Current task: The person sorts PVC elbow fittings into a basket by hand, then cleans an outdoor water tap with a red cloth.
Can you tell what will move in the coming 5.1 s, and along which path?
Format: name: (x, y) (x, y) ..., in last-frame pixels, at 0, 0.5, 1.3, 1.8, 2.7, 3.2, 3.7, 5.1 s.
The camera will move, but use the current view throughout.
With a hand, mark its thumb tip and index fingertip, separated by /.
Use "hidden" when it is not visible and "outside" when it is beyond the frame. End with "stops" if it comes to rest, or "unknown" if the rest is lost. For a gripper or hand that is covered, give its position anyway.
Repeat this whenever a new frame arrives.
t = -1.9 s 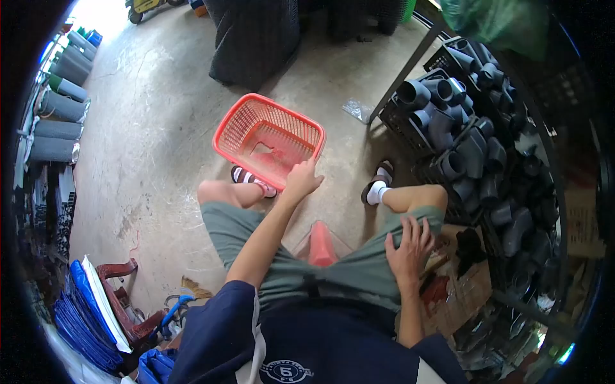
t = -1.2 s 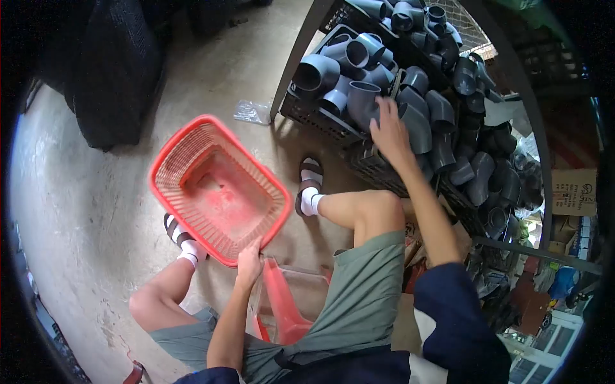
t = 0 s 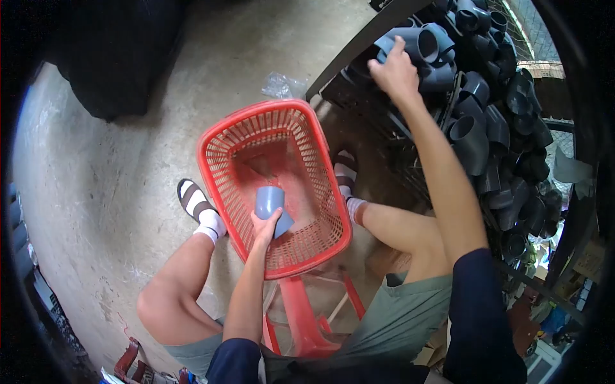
gray PVC elbow: (273, 208) (267, 215) (268, 222) stops
gray PVC elbow: (384, 50) (386, 164) (299, 211) stops
gray PVC elbow: (396, 88) (396, 88) (396, 88) (395, 81) (294, 129) (252, 175) (250, 183) hidden
gray PVC elbow: (417, 44) (417, 44) (417, 44) (417, 44) (417, 44) (410, 47) (340, 206) (293, 178)
left hand: (280, 209)/(258, 207) (276, 228)/(264, 210) (273, 212)/(274, 185) (308, 200)/(316, 180) (273, 156)/(280, 120) (232, 189)/(231, 162) (245, 197)/(233, 174) (286, 157)/(282, 144)
right hand: (376, 62)/(399, 40) (418, 173)/(404, 129) (308, 229)/(300, 221) (398, 98)/(412, 77) (325, 134)/(310, 105) (411, 59)/(410, 52) (353, 232)/(357, 228) (375, 86)/(377, 71)

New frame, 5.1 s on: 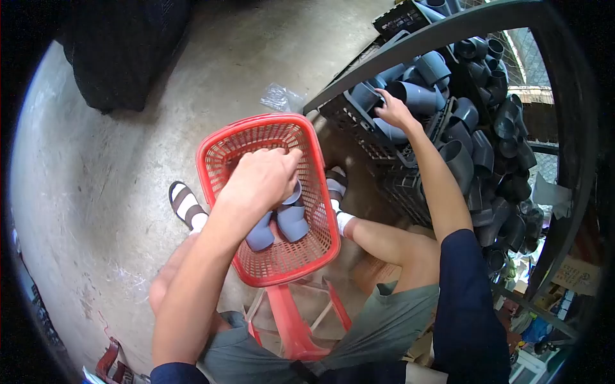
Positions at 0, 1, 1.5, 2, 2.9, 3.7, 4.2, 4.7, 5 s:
gray PVC elbow: (366, 96) (295, 103) (189, 85) (182, 87) (234, 201) (258, 152) (297, 147) (293, 153) (291, 156)
gray PVC elbow: (415, 97) (409, 97) (416, 104) (293, 183) hidden hidden hidden hidden hidden
left hand: (292, 172)/(288, 159) (261, 76)/(281, 94) (141, 76)/(181, 71) (127, 95)/(177, 70) (246, 218)/(249, 164) (205, 144)/(211, 128) (226, 149)/(229, 136) (224, 164)/(226, 149) (234, 160)/(236, 144)
right hand: (373, 108)/(376, 94) (422, 89)/(414, 106) (421, 91)/(409, 99) (301, 166)/(284, 180) (262, 201)/(258, 133) (256, 168)/(279, 138) (268, 150)/(267, 139) (267, 161)/(290, 147) (268, 165)/(281, 144)

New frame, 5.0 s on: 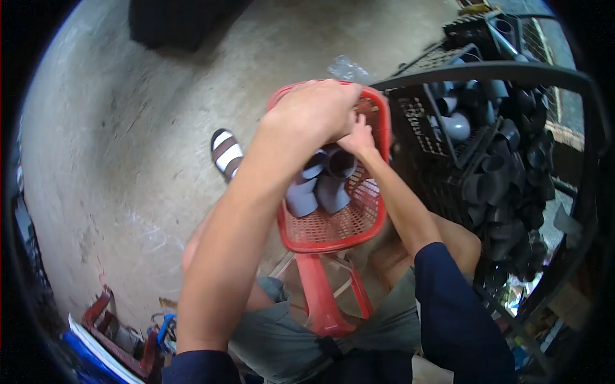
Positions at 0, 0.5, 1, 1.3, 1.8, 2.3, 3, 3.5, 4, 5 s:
gray PVC elbow: (494, 87) (494, 87) (495, 87) (474, 146) (318, 78) (333, 126) (306, 208) (312, 217) stops
gray PVC elbow: hidden hidden hidden hidden hidden (457, 143) (339, 208) (344, 212) stops
gray PVC elbow: hidden (442, 89) (442, 89) (442, 89) (442, 89) (442, 89) (442, 89) hidden hidden (329, 122)
left hand: (346, 113)/(345, 99) (363, 128)/(363, 112) (390, 138)/(393, 129) (469, 146)/(448, 140) (336, 96)/(317, 82) (330, 158)/(327, 151) (301, 241)/(297, 238) (360, 152)/(364, 139) (377, 168)/(382, 154) (338, 146)/(335, 137)
right hand: (335, 131)/(349, 114) (464, 125)/(464, 123) (504, 88)/(498, 89) (488, 154)/(476, 154) (460, 74)/(472, 72) (462, 165)/(466, 165) (349, 229)/(349, 228) (456, 110)/(453, 105) (426, 72)/(450, 85) (447, 114)/(469, 132)

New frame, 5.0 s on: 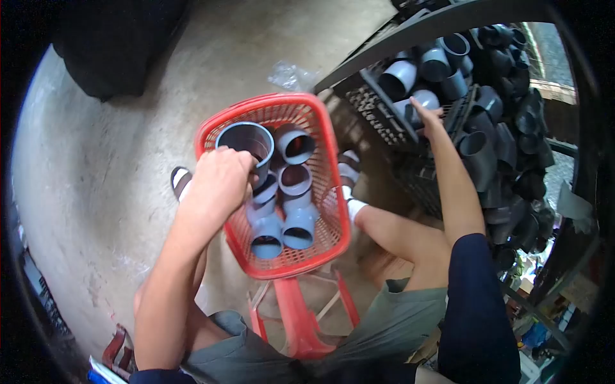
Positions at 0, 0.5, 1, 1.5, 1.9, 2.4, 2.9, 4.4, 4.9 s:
gray PVC elbow: (245, 151) (243, 186) (261, 222) (254, 224) stops
gray PVC elbow: (419, 106) (431, 103) (325, 206) (298, 214) (308, 211) stops
gray PVC elbow: (434, 62) (434, 62) (434, 62) (434, 62) (434, 62) (434, 62) (434, 62) (250, 154) (257, 145)
gray PVC elbow: (398, 78) (398, 78) (398, 78) (398, 78) (398, 78) (398, 78) (398, 78) (402, 78) (442, 117)
left hand: (252, 179)/(249, 169) (247, 187)/(242, 174) (261, 208)/(258, 207) (266, 210)/(269, 194) (246, 190)/(255, 169) (293, 195)/(309, 174) (291, 199)/(303, 183) (236, 169)/(229, 162) (251, 163)/(250, 141)
right hand: (408, 96)/(440, 110) (439, 91)/(458, 103) (333, 216)/(358, 188) (297, 226)/(319, 194) (386, 147)/(382, 143) (431, 57)/(428, 55) (410, 49)/(412, 49) (410, 101)/(410, 95) (442, 142)/(456, 142)

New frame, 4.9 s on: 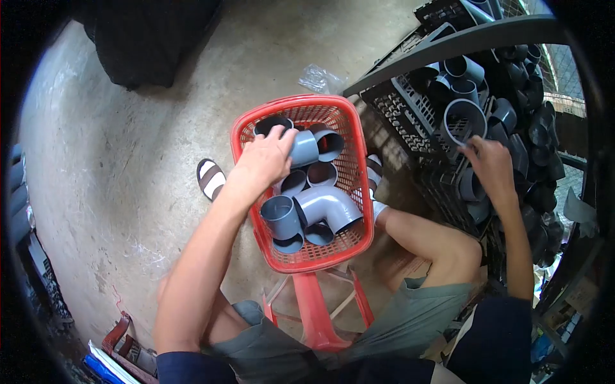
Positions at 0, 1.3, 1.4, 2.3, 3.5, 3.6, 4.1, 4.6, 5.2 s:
gray PVC elbow: (463, 125) (339, 156) stops
gray PVC elbow: (465, 91) (461, 94) (467, 107) (300, 171) (272, 192) stops
gray PVC elbow: (463, 68) (463, 68) (463, 68) (468, 79) (313, 170) stops
gray PVC elbow: (440, 88) (440, 88) (440, 88) (440, 88) (440, 88) (440, 88) (451, 87) (449, 107) (428, 177)
left hand: (289, 156)/(290, 135) (386, 191)/(402, 168) (409, 189)/(425, 148) (312, 199)/(298, 187) (280, 175)/(283, 159) (297, 181)/(303, 162) (344, 213)/(349, 201) (337, 207)/(345, 194) (393, 145)/(391, 117)
right hand: (463, 147)/(475, 148) (462, 105)/(464, 103) (476, 114)/(477, 114) (475, 89)/(473, 83) (356, 163)/(355, 153) (406, 123)/(405, 126) (441, 79)/(447, 78) (464, 113)/(463, 104) (510, 271)/(497, 230)

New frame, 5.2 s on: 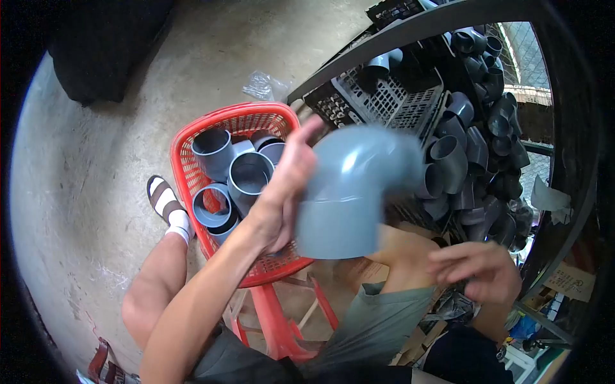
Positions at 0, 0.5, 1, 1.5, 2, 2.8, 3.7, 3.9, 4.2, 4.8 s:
gray PVC elbow: (353, 187) (291, 270) (264, 262) (232, 272) (250, 275) stops
gray PVC elbow: (383, 62) (381, 69) (393, 70) (334, 210) (298, 252) (298, 227) (292, 226) stops
red cloth: hidden hidden hidden hidden hidden (425, 325) (405, 307) (416, 303) (452, 324) (359, 244)
left hand: (300, 157)/(318, 121) (288, 247)/(301, 238) (264, 290)/(270, 237) (239, 292)/(240, 248) (259, 278)/(245, 245) (277, 354)/(275, 341) outside outside outside (284, 223)/(254, 209)
right hand: (468, 281)/(449, 236) (370, 65)/(395, 64) (379, 67)/(393, 71) (351, 252)/(356, 203) (316, 286)/(312, 239) (304, 273)/(311, 241) (396, 306)/(402, 299) (428, 312)/(425, 302) (472, 332)/(474, 317) (429, 279)/(423, 270)

